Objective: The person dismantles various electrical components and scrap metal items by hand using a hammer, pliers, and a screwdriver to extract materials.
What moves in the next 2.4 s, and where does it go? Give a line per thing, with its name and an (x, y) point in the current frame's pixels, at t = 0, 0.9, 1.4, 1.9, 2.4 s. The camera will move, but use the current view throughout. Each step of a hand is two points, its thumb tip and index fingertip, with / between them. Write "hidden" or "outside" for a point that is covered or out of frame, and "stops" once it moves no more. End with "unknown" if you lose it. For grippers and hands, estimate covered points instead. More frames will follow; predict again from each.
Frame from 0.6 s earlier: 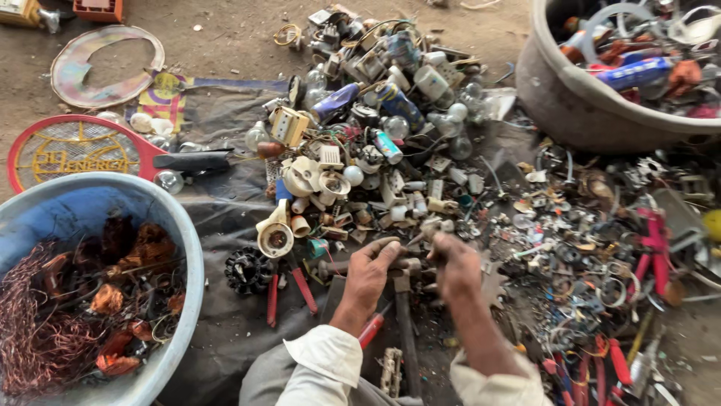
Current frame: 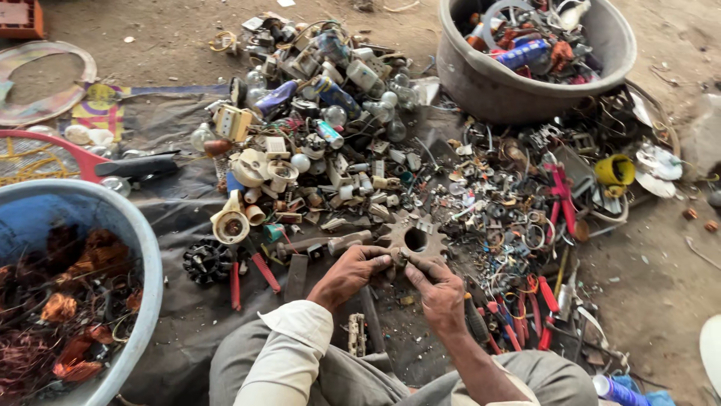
metal hammer: (367, 299) (370, 292) (394, 267) (442, 275) (437, 280)
small grey metal component: (399, 259) (374, 234) (353, 216) (397, 242) (397, 238)
left hand: (390, 256)/(399, 261) (366, 236)/(374, 240) (349, 226)/(358, 222) (393, 247)/(397, 240) (391, 243)/(392, 237)
right hand: (408, 271)/(407, 257) (372, 309)/(374, 303) (394, 297)/(392, 301) (436, 283)/(434, 285) (431, 288)/(430, 289)

